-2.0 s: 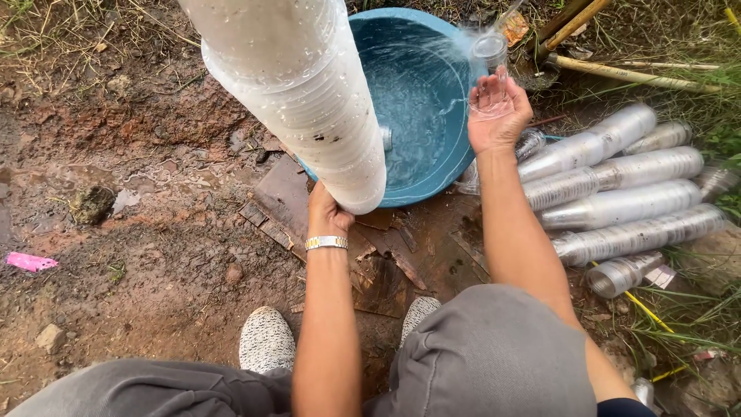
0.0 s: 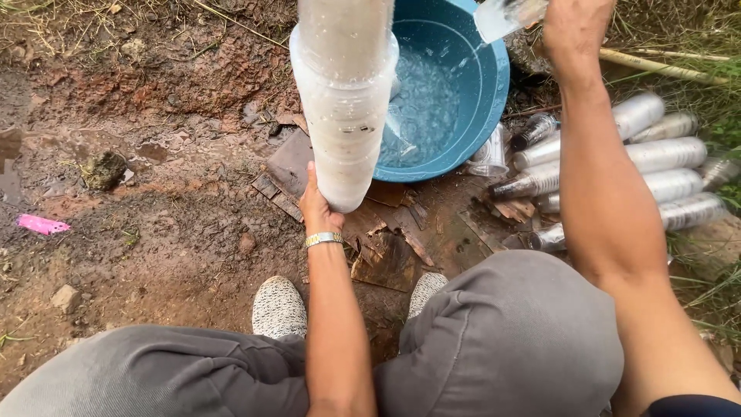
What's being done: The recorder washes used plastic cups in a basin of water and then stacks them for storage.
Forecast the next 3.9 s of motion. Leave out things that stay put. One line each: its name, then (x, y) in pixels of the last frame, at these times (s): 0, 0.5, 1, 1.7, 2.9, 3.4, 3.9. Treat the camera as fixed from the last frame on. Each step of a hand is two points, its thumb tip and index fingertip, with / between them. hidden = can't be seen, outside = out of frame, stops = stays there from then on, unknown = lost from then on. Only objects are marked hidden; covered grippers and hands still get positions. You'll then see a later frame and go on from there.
long stack of plastic cups: (344, 93) (330, 85) (361, 73) (422, 86) (453, 85) (415, 95) (369, 57)
left hand: (310, 163)/(324, 164) (301, 170)/(315, 168) (300, 166)/(312, 169) (305, 160)/(310, 163) (331, 128)/(305, 105) (348, 140)/(334, 111) (302, 148)/(290, 118)
right hand: outside outside/(544, 9) outside outside unknown

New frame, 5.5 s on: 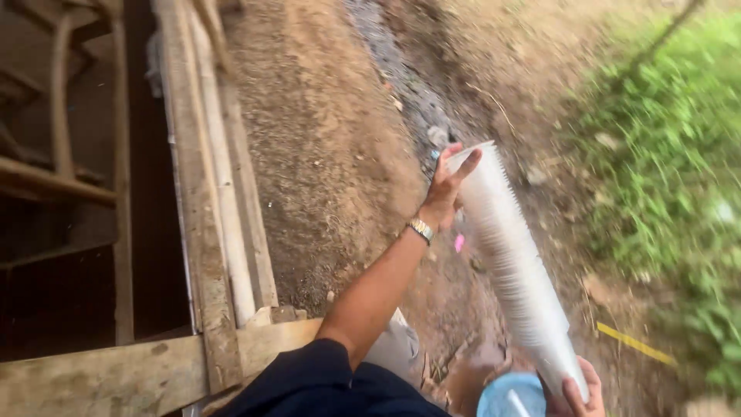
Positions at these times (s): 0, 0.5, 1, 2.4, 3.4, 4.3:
long stack of plastic cups: (515, 266) (405, 91) outside outside outside outside
left hand: (473, 157)/(460, 145) (331, 47)/(333, 51) outside outside outside outside

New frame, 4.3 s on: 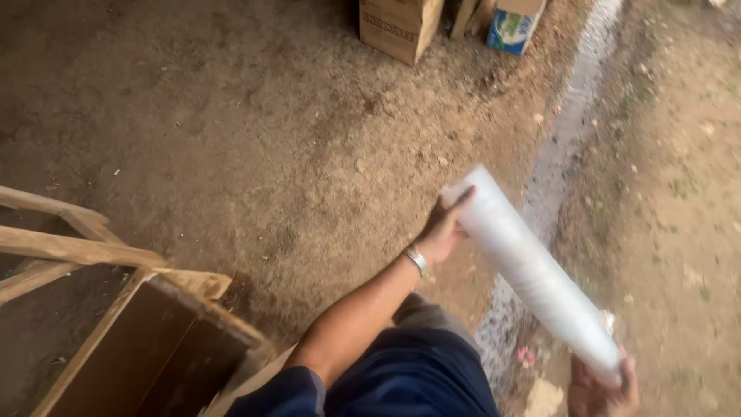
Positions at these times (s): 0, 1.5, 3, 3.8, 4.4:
long stack of plastic cups: (535, 272) outside outside outside outside
left hand: (471, 190)/(469, 177) outside outside outside outside
right hand: (625, 358)/(608, 341) outside outside outside outside

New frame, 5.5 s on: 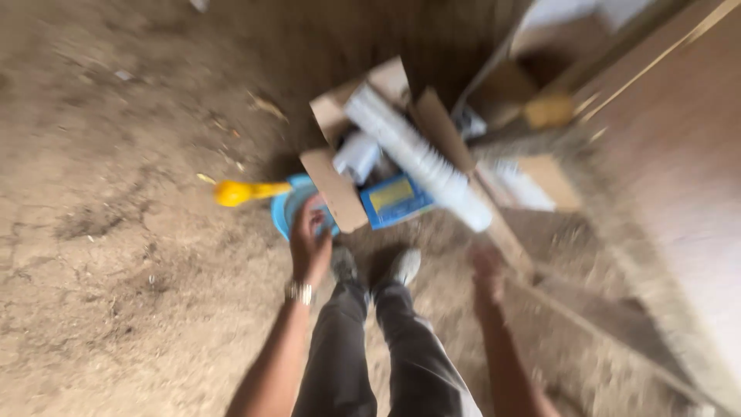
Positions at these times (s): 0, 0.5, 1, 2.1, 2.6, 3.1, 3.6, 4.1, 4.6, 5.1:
left hand: (330, 222)/(314, 195) outside outside unknown
right hand: (481, 256)/(482, 255) outside outside/(484, 415) outside outside outside outside/(14, 353) (57, 88)/(124, 83) outside outside

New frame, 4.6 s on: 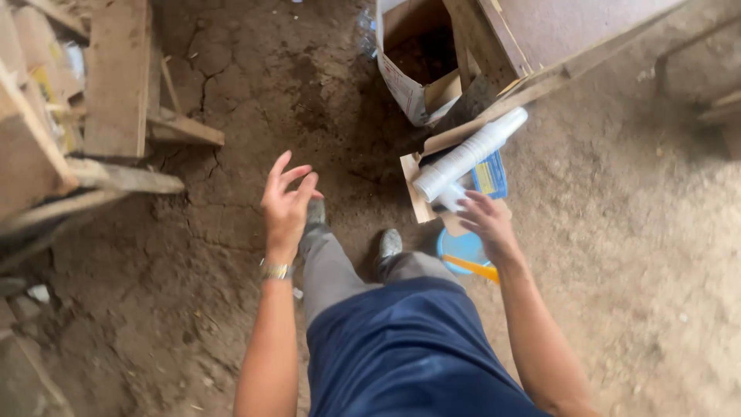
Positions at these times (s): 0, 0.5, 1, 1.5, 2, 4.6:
long stack of plastic cups: (471, 153) (471, 153) (471, 153) (457, 157) (445, 149) (467, 142)
short stack of plastic cups: (453, 196) (453, 196) (453, 196) (450, 195) (464, 195) (535, 212)
left hand: (312, 176)/(292, 152) (369, 98)/(372, 69) (447, 158)/(443, 132) (457, 162)/(462, 142) (441, 154)/(457, 135) (434, 169)/(451, 134)
right hand: (469, 204)/(465, 195) (449, 226)/(455, 221) (452, 208)/(459, 206) (453, 191)/(460, 192) (466, 203)/(469, 202) (534, 213)/(544, 212)

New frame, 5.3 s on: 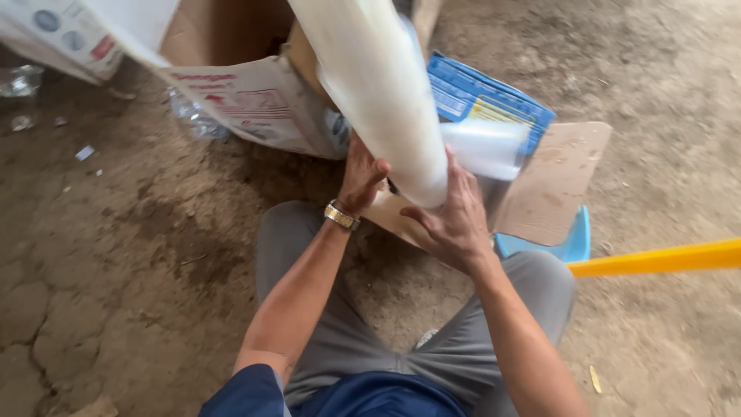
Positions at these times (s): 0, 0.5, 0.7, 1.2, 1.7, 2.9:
long stack of plastic cups: (376, 87) (308, 131) (300, 147) (253, 83) hidden hidden
left hand: (384, 163)/(382, 120) (264, 139)/(253, 91) (210, 137)/(235, 91) outside unknown
right hand: (404, 212)/(448, 149) (417, 221)/(432, 170) (438, 215)/(471, 168) (496, 177)/(496, 171) unknown

